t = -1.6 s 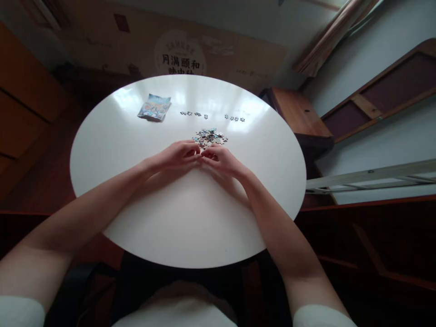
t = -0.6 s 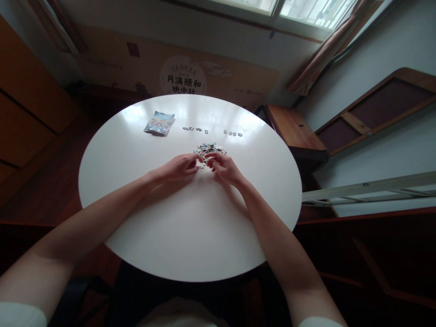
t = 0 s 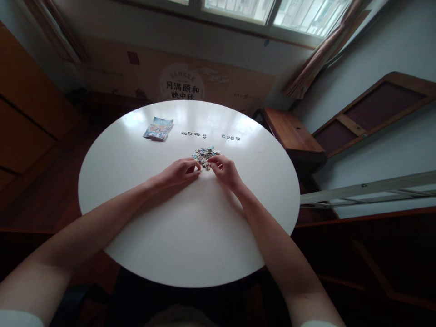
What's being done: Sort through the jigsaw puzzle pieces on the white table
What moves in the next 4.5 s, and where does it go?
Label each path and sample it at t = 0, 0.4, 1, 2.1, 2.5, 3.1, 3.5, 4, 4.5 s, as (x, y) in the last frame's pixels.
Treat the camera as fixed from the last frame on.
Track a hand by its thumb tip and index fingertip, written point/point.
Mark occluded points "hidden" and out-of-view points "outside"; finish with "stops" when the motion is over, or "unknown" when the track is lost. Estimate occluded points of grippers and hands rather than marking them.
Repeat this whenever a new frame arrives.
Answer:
dark jigsaw puzzle piece: (200, 171) (186, 147) hidden hidden (184, 137) stops
light blue jigsaw puzzle piece: hidden hidden hidden hidden hidden hidden (199, 162) (202, 164) (184, 154)
left hand: (199, 173)/(201, 173) (184, 147)/(183, 150) (182, 143)/(179, 142) (187, 146)/(188, 143) (192, 162)/(196, 160) (193, 168)/(195, 167) (200, 165)/(196, 159) (202, 168)/(199, 164) (186, 154)/(185, 155)

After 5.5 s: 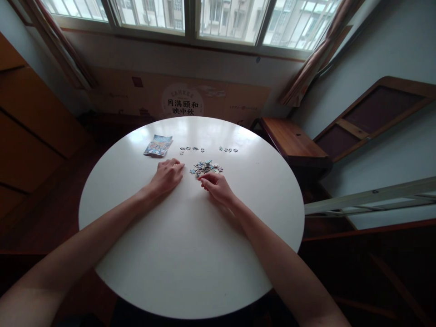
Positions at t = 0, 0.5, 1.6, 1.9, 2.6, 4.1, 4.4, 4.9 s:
left hand: (181, 171)/(185, 168) (180, 157)/(180, 155) (173, 154)/(178, 154) (175, 156)/(180, 155) (181, 158)/(183, 161) (178, 161)/(179, 161) (177, 166)/(179, 163) (180, 170)/(182, 167)

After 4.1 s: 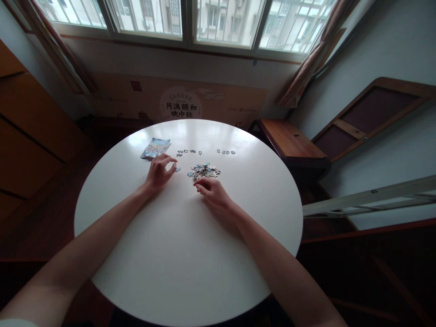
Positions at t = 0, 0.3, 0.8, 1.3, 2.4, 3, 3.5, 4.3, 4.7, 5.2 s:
light blue jigsaw puzzle piece: (178, 170) (178, 170) (177, 169) (182, 168) (187, 155) stops
left hand: (175, 164)/(177, 164) (174, 168)/(176, 166) (178, 173)/(180, 170) (183, 176)/(184, 166) (190, 163)/(187, 155) (191, 163)/(189, 157) (190, 169)/(189, 160) (186, 177)/(189, 173) stops

